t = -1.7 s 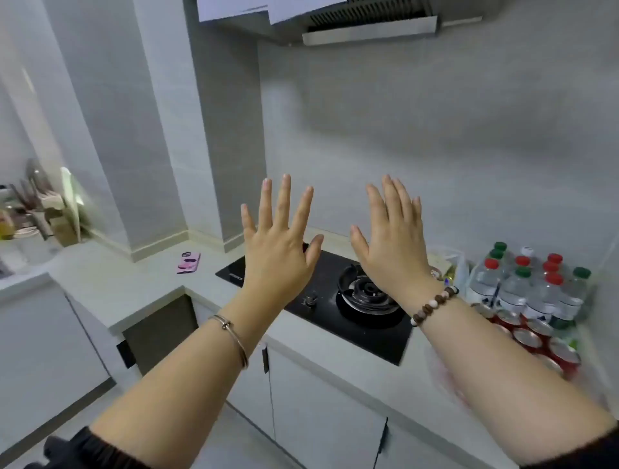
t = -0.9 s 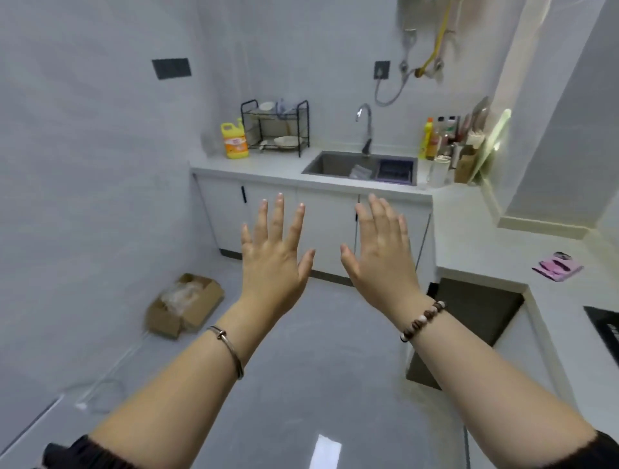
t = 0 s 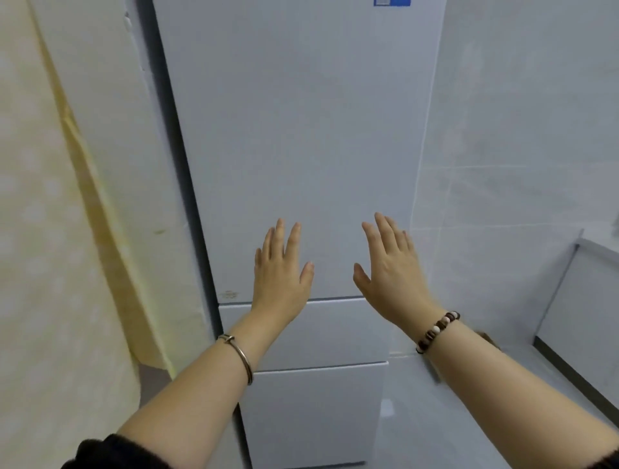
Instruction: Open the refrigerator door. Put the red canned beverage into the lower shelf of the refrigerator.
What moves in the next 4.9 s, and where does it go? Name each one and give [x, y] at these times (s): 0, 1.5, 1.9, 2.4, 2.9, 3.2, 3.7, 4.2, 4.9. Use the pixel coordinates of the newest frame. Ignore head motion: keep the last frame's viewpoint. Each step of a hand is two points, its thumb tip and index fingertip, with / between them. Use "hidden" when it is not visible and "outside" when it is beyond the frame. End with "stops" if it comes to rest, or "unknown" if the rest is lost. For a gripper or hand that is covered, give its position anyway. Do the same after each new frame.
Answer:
white upper refrigerator door: [300, 145] [305, 168] [301, 177] [344, 198] [517, 238] [612, 227] outside [575, 156] [554, 158]
left hand: [309, 257]/[293, 219] [222, 228]/[202, 224] [221, 253]/[199, 256] [263, 353]/[252, 334] [372, 372]/[368, 310] [468, 338]/[473, 288] [572, 305]/[583, 270] [607, 266]/[598, 253] [614, 275]/[609, 264]
right hand: [356, 264]/[366, 223] [284, 245]/[279, 196] [276, 254]/[282, 210] [347, 321]/[365, 277] [520, 374]/[541, 307] outside outside outside outside

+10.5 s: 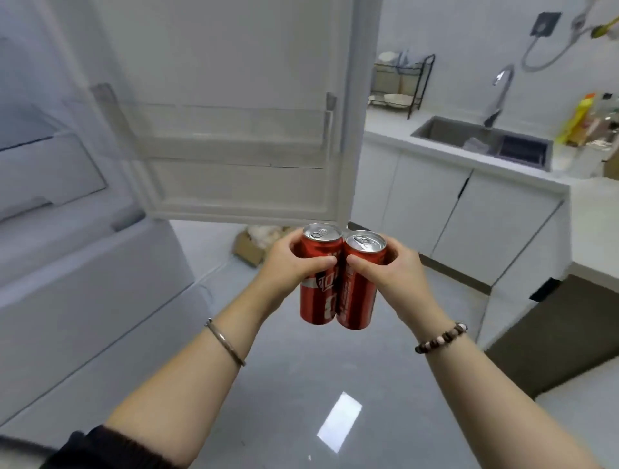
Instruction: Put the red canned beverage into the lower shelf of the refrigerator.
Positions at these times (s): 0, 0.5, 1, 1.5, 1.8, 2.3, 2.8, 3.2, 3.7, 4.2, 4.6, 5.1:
red cola can: [320, 275] [139, 263] outside outside outside outside outside outside outside outside outside outside
red cola can: [360, 280] [176, 249] [39, 195] outside outside outside outside outside outside outside outside outside
left hand: [333, 264]/[330, 236] [146, 240]/[129, 221] outside outside outside outside outside outside outside outside outside outside
right hand: [346, 261]/[353, 237] [151, 233]/[153, 212] outside/[7, 156] outside outside outside outside outside outside outside outside outside

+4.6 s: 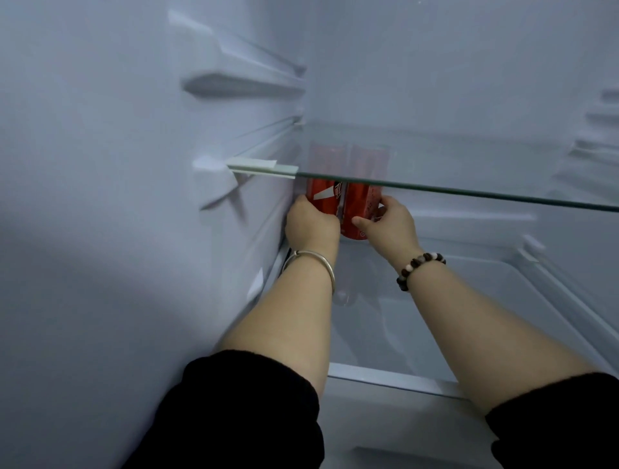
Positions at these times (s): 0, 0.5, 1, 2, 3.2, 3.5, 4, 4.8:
left hand: [328, 209]/[315, 202] [323, 213]/[311, 202] [350, 211]/[335, 197] outside unknown
right hand: [352, 215]/[364, 199] [346, 213]/[367, 197] [383, 222]/[402, 212] unknown

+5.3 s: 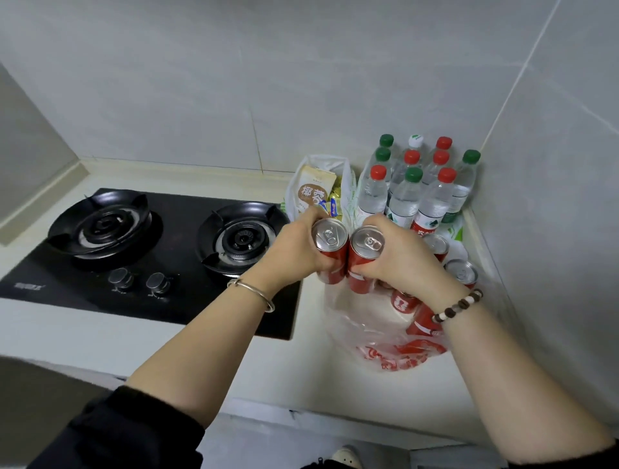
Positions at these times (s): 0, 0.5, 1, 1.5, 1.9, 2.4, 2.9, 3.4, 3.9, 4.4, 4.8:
red cola can: [331, 250] [113, 302] outside hidden hidden hidden hidden hidden hidden hidden hidden
red cola can: [365, 259] [161, 294] outside hidden hidden hidden hidden hidden hidden hidden hidden
left hand: [341, 262]/[330, 224] [135, 303]/[103, 259] outside unknown
right hand: [349, 270]/[359, 232] [144, 308]/[151, 256] outside unknown

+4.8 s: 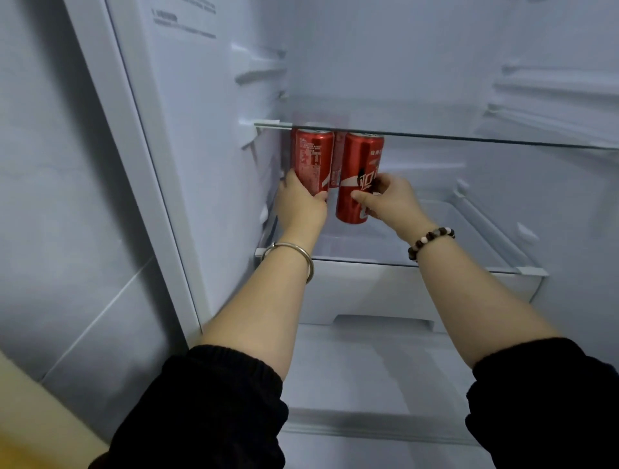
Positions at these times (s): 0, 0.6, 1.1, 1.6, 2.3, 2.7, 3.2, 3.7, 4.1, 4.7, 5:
red cola can: [312, 169] [303, 163] [302, 159] [298, 158] [301, 161] [301, 161] hidden hidden hidden hidden hidden
red cola can: [358, 178] [338, 167] [334, 162] [329, 162] [328, 166] [328, 166] [328, 166] hidden hidden hidden hidden
left hand: [323, 190]/[301, 173] [308, 182]/[293, 178] [299, 183]/[288, 176] [294, 183]/[285, 177] [357, 230]/[339, 201] [433, 330]/[421, 274] outside unknown
right hand: [350, 193]/[357, 181] [330, 183]/[339, 176] [326, 178]/[337, 173] [321, 175]/[331, 169] [390, 226]/[407, 210] [477, 327]/[503, 301] outside unknown

